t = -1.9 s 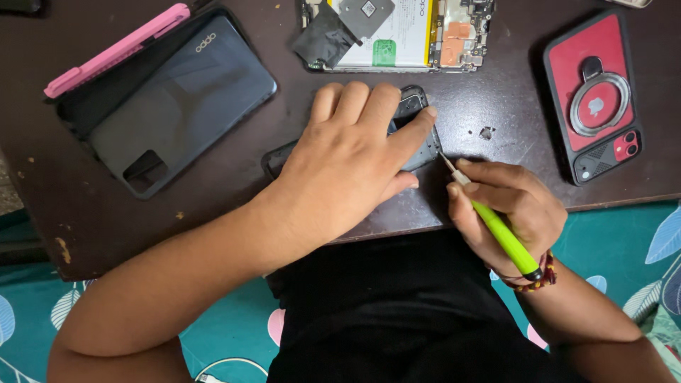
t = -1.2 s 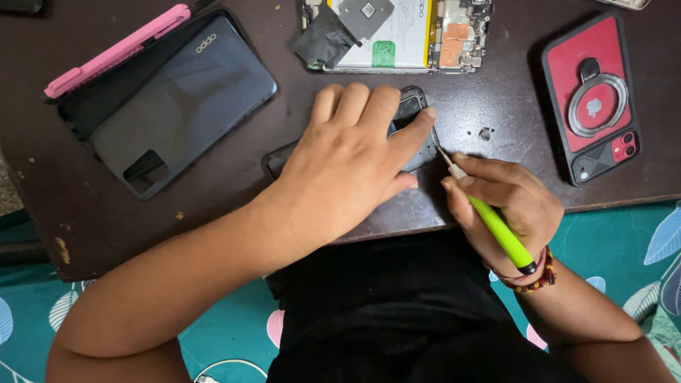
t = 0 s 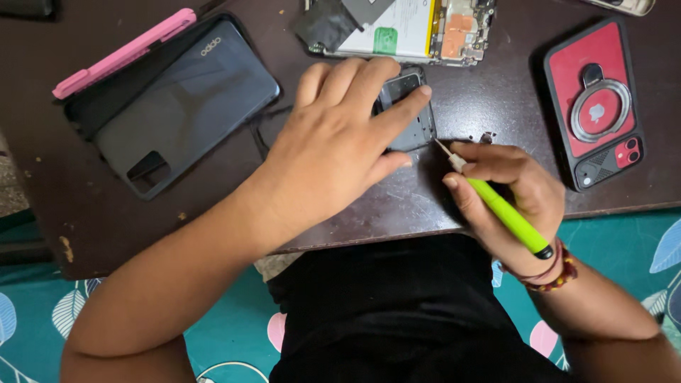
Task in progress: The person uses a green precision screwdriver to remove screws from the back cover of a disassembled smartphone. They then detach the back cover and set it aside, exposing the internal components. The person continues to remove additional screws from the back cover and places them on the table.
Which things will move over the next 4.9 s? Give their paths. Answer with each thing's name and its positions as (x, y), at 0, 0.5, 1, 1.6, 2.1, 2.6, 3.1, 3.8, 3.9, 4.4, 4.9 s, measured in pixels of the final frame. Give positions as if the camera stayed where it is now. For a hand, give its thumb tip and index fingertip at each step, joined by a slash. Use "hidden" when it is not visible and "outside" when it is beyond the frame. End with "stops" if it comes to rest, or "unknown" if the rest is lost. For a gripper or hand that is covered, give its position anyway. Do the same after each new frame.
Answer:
green precision screwdriver: (497, 203) (516, 130) (503, 151) (485, 168) (481, 168) (490, 160) (487, 157) (505, 119) (507, 120) (509, 125) (496, 140)
black inner phone back frame: (346, 128) (330, 92) (331, 105) (333, 108) (333, 105) (333, 104) (333, 100) (336, 90) (340, 89) (340, 92) (331, 98)
left hand: (401, 164)/(424, 93) (389, 132)/(405, 60) (398, 141)/(403, 67) (402, 147)/(406, 76) (401, 147)/(407, 78) (399, 146)/(406, 77) (397, 139)/(397, 61) (383, 121)/(380, 54) (383, 120)/(381, 55) (378, 128)/(379, 74) (374, 140)/(376, 99)
right hand: (448, 177)/(474, 170) (463, 120)/(479, 104) (445, 142)/(466, 131) (437, 152)/(453, 143) (434, 152)/(449, 141) (438, 144)/(457, 134) (437, 144)/(455, 136) (457, 108)/(473, 106) (459, 107)/(474, 105) (457, 114)/(476, 105) (446, 133)/(465, 124)

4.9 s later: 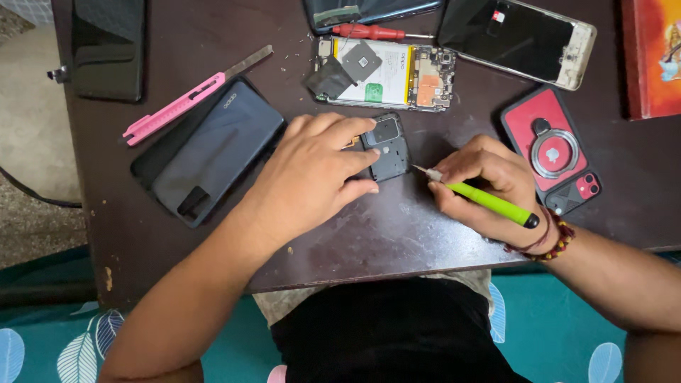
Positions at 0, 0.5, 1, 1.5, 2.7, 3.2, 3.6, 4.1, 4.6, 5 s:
green precision screwdriver: (476, 195) (471, 204) (481, 198) (457, 197) (419, 205) (423, 205) (429, 205) (480, 182) (497, 205) (508, 203)
black inner phone back frame: (336, 160) (338, 162) (339, 161) (339, 163) (340, 175) stops
left hand: (372, 193)/(373, 160) (374, 196)/(375, 164) (374, 196)/(374, 166) (371, 197)/(372, 167) (374, 204)/(374, 174) (373, 203)/(373, 173) (374, 204)/(374, 173) (374, 205)/(373, 174) (375, 203)/(379, 168) (377, 201)/(381, 165)
right hand: (433, 188)/(448, 181) (429, 198)/(441, 192) (436, 186)/(450, 180) (421, 182)/(428, 158) (414, 174)/(427, 174) (412, 177)/(427, 172) (420, 170)/(434, 166) (456, 157)/(458, 152) (461, 175)/(451, 176) (452, 172)/(459, 176)

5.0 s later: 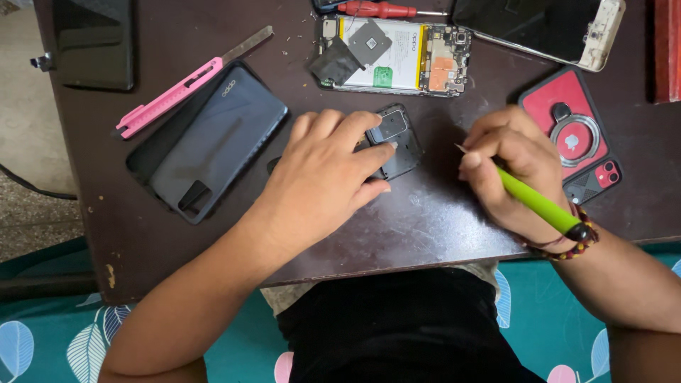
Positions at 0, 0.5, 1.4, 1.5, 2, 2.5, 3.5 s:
green precision screwdriver: (521, 191) (488, 197) (473, 201) (474, 200) (482, 215) (481, 208) (479, 206)
left hand: (384, 191)/(388, 152) (384, 193)/(390, 152) (386, 193)/(391, 155) (385, 193)/(392, 155) (388, 211)/(397, 164) (393, 205)/(400, 166) (399, 187)/(390, 127)
right hand: (462, 159)/(470, 163) (447, 188)/(467, 180) (434, 190)/(447, 184) (434, 188)/(447, 182) (439, 192)/(460, 194) (438, 189)/(458, 188) (438, 194)/(452, 187)

